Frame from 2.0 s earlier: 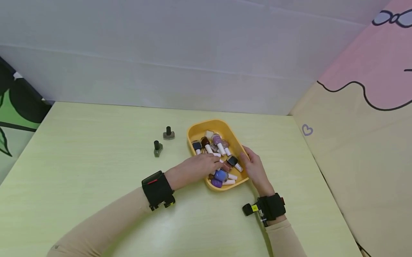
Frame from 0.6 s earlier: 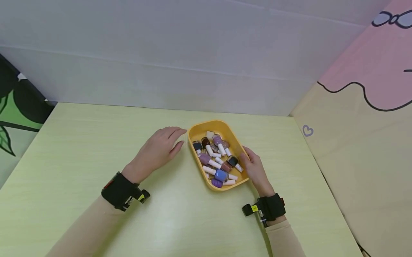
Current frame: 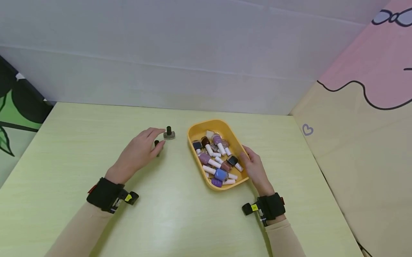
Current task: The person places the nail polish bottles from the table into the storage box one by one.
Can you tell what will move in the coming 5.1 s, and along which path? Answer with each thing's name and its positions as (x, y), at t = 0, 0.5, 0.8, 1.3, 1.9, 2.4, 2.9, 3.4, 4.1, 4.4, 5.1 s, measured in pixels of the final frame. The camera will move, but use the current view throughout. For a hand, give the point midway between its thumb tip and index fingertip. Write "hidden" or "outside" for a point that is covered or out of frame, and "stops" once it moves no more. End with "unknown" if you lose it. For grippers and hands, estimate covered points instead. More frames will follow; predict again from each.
green nail polish bottle with black cap: (157, 145) (157, 145) (159, 148) (159, 146) (159, 146) (160, 147) (162, 141) (183, 135) hidden hidden hidden
left hand: (159, 138) (154, 141) (153, 143) (155, 144) (155, 146) (155, 146) (158, 141) (180, 137) (221, 158) (228, 165) (233, 173)

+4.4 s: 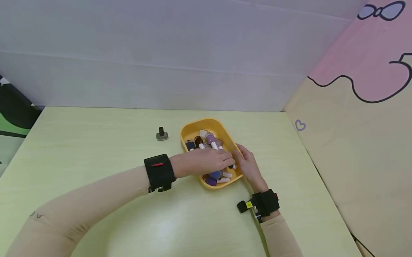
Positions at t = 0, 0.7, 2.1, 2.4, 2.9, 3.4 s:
left hand: (221, 164) (228, 171) (225, 172) (224, 172) (222, 167) (220, 159)

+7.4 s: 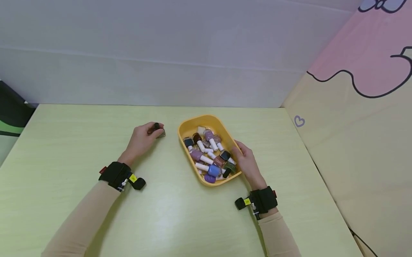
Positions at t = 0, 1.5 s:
gray nail polish bottle with black cap: (160, 131) (174, 109)
left hand: (158, 129) (172, 106)

